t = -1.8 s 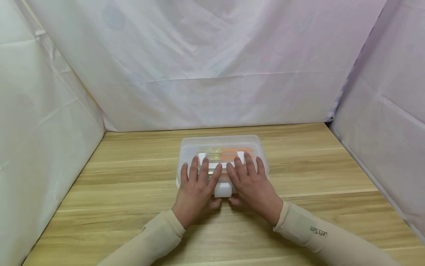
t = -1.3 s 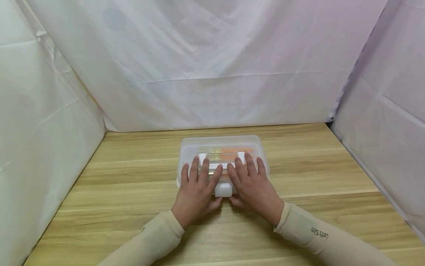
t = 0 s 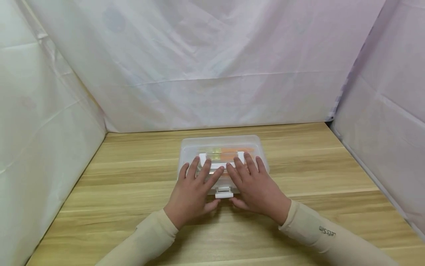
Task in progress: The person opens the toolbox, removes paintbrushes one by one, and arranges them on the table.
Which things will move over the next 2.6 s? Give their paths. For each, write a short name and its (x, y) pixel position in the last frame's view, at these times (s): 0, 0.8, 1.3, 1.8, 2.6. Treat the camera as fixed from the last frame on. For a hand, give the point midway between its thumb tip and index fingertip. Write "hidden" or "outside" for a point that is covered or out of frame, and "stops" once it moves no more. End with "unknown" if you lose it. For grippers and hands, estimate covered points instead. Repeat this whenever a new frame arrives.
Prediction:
left hand: (222, 187) (219, 184) (213, 186) (210, 176) (207, 180)
right hand: (230, 184) (233, 178) (242, 174) (243, 169) (239, 176)

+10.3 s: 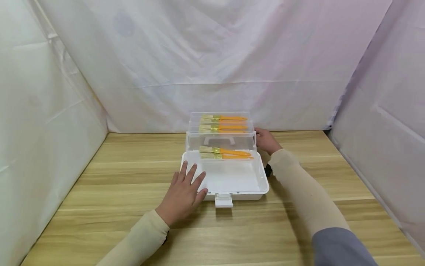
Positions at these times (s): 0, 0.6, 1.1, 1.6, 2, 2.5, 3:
right hand: (249, 132) (264, 128) (256, 132) (238, 147) (230, 150) (227, 151) (227, 153)

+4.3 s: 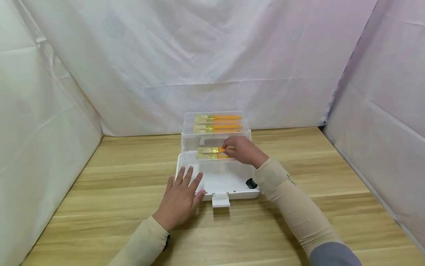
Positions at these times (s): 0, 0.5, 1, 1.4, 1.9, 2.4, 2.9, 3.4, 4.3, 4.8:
orange-handled paintbrush: (221, 150) (222, 148) (228, 143) (245, 139) (272, 136) (279, 144) (275, 144) stops
right hand: (223, 152) (224, 150) (232, 145) (250, 142) (277, 138) (284, 146) (279, 145) (278, 146) (244, 143) (225, 155)

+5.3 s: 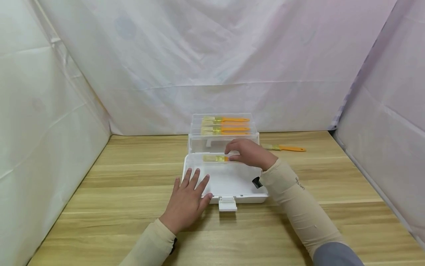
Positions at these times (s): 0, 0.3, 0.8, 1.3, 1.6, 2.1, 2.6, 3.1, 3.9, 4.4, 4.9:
orange-handled paintbrush: (228, 159) (229, 156) (228, 156) (229, 153) (230, 153) (241, 147) (263, 144) (287, 147) (288, 154) stops
right hand: (227, 159) (227, 159) (228, 159) (228, 157) (230, 156) (240, 151) (264, 146) (289, 148) (291, 156) stops

